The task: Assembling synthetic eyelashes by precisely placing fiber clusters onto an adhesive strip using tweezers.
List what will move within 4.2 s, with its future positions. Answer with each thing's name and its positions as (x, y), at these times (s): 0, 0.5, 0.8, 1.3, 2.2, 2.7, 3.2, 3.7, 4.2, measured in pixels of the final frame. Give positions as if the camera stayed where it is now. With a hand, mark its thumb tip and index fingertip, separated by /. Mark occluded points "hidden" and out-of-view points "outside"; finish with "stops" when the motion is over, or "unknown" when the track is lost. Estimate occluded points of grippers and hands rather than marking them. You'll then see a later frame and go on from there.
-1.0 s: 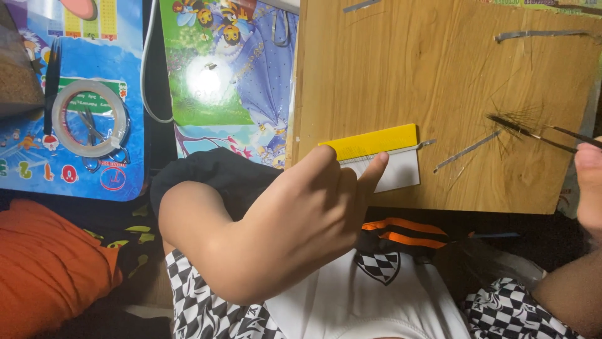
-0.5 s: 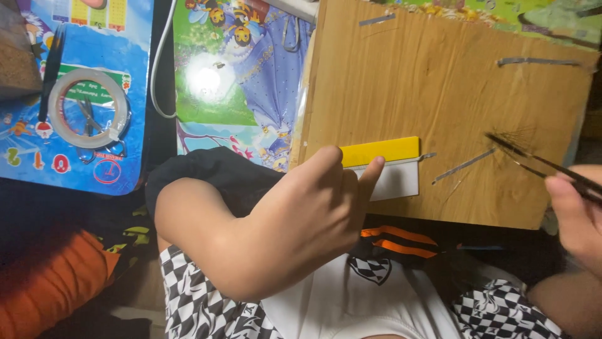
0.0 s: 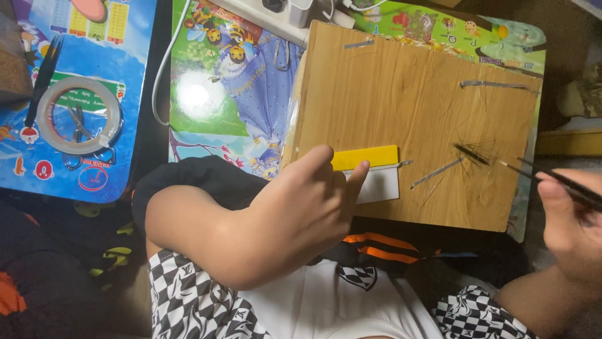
black tweezers: (569, 186) (461, 211) (452, 211) (452, 215) (519, 181) (507, 234) (444, 227) (446, 226) (468, 229)
left hand: (332, 208)/(373, 166) (332, 252)/(359, 232) (334, 247)/(320, 258) (335, 243)/(325, 253) (332, 240)/(362, 221) (333, 242)/(373, 218) (343, 250)/(375, 216) stops
right hand: (547, 180)/(545, 175) (420, 193)/(416, 190) (416, 195)/(412, 184) (417, 198)/(415, 195) (533, 188)/(512, 186) (481, 218)/(476, 208) (408, 209)/(407, 199) (413, 204)/(412, 208) (447, 209)/(433, 218)

